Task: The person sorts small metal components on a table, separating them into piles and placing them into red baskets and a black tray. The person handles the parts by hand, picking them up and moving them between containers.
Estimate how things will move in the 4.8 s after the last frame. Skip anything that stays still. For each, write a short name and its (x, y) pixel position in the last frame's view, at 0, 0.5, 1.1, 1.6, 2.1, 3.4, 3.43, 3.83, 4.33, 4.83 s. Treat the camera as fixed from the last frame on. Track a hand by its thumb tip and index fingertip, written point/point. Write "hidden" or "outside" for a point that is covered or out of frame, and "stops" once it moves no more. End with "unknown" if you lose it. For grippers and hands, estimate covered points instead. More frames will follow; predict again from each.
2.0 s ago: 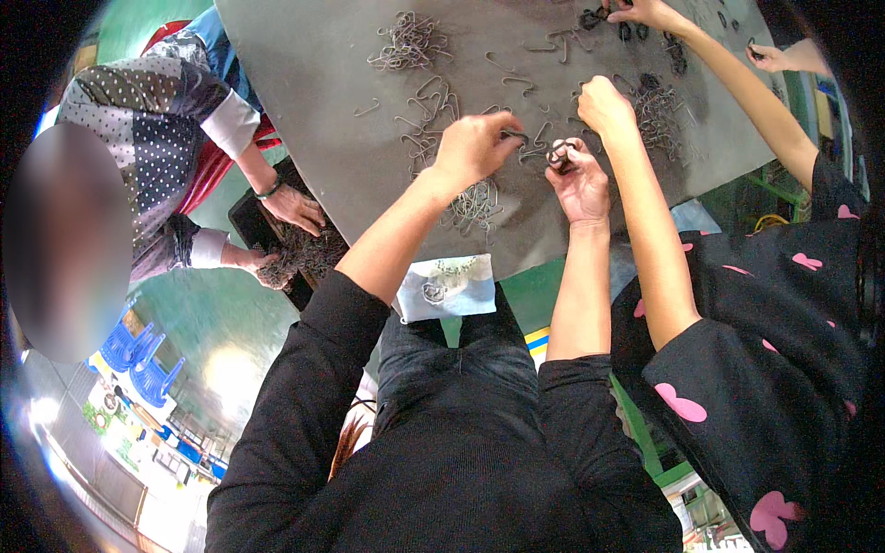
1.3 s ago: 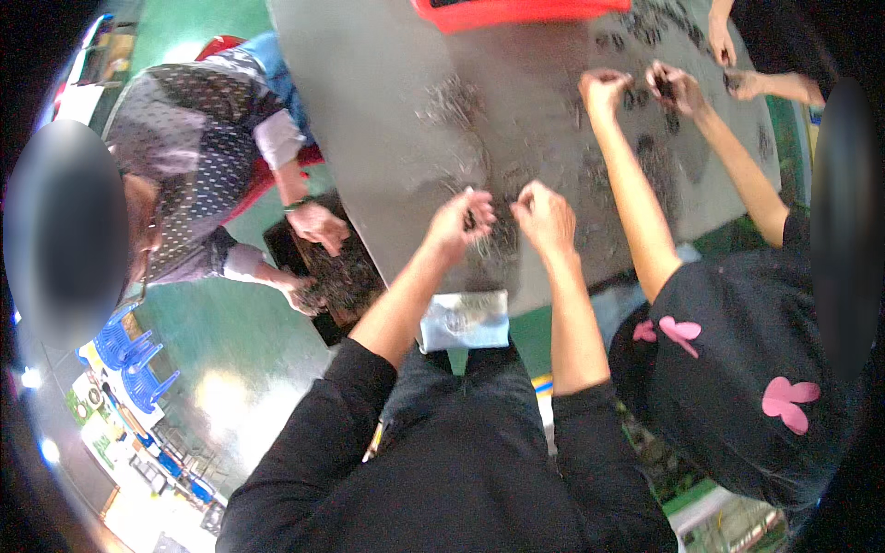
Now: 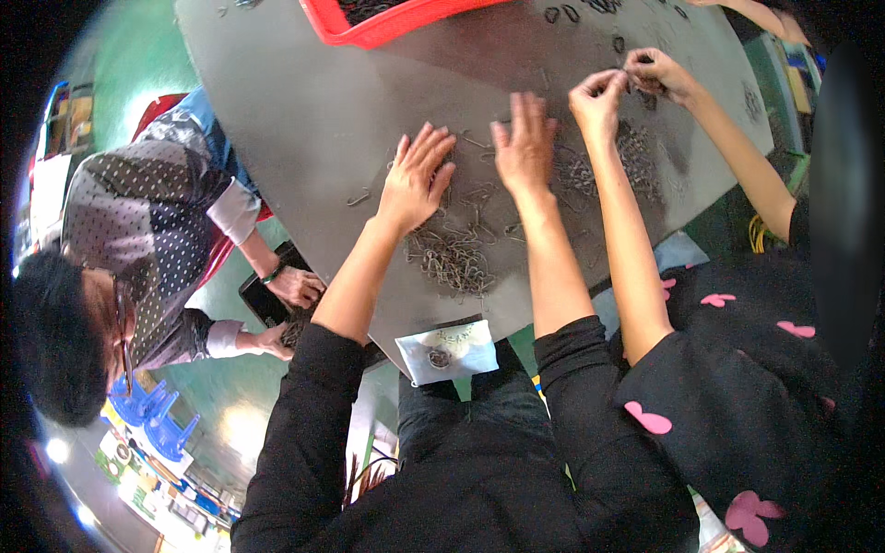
small handful of black oval rings: hidden (631, 133) (545, 125) (545, 124) (503, 132) hidden hidden hidden hidden hidden
small pile of metal hooks: (434, 180) (445, 199) stops
left hand: (443, 166)/(443, 137) (369, 197)/(366, 175) (363, 200)/(360, 180) (371, 202)/(365, 184) (378, 203)/(370, 186) (392, 216)/(380, 196) (392, 216)/(380, 196) (393, 216)/(381, 195) (386, 214)/(375, 194) (382, 212)/(373, 193)
right hand: (488, 128)/(507, 99) (581, 118)/(583, 114) (552, 140)/(568, 135) (536, 128)/(557, 128) (488, 139)/(508, 134) outside outside outside outside (508, 57)/(522, 35)

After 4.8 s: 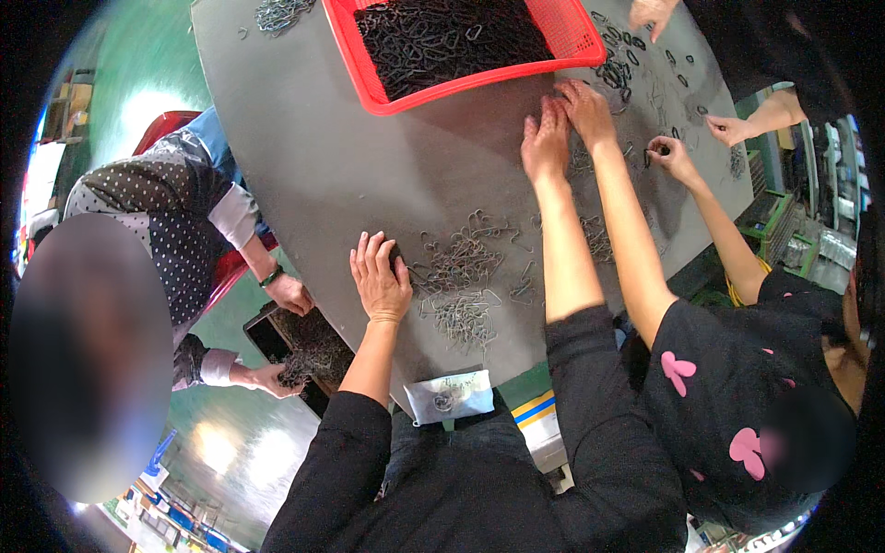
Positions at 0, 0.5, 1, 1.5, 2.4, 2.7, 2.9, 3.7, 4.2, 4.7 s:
black plastic tray: hidden hidden hidden hidden hidden hidden (309, 330) (307, 364) (290, 413) (325, 421)
black crate of metal hooks: (301, 348) (301, 348) (301, 348) (301, 348) (301, 348) (339, 335) (340, 342) (334, 345) (295, 306) (290, 235)
right hand: (530, 117)/(546, 96) (537, 104)/(558, 92) (518, 181)/(527, 153) (498, 295)/(496, 278) (388, 397)/(407, 396) (391, 374)/(391, 370) (392, 383)/(393, 378) (381, 400)/(381, 392) (318, 388)/(322, 379) (417, 416)/(416, 392)

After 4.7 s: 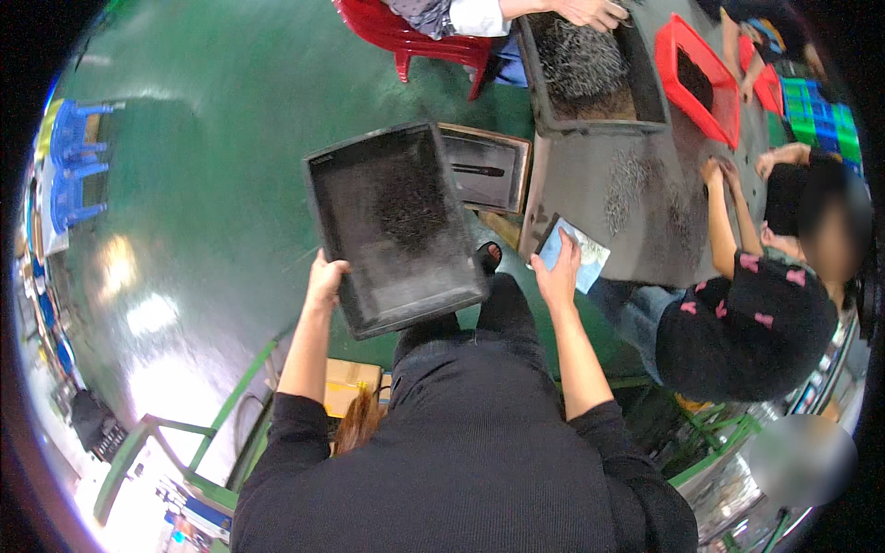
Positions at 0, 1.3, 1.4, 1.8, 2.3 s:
black plastic tray: (396, 227) (491, 209) (489, 209) (489, 206) (482, 211)
light blue printed pouch: (573, 253) (588, 266) (588, 266) (588, 266) (603, 280)
left hand: (345, 268)/(339, 245) (444, 239)/(440, 206) (443, 240)/(439, 208) (444, 236)/(438, 205) (438, 251)/(428, 221)
right hand: (533, 258)/(562, 229) (581, 151)/(584, 127) (581, 158)/(586, 134) (580, 246)/(591, 220) (600, 288)/(602, 265)

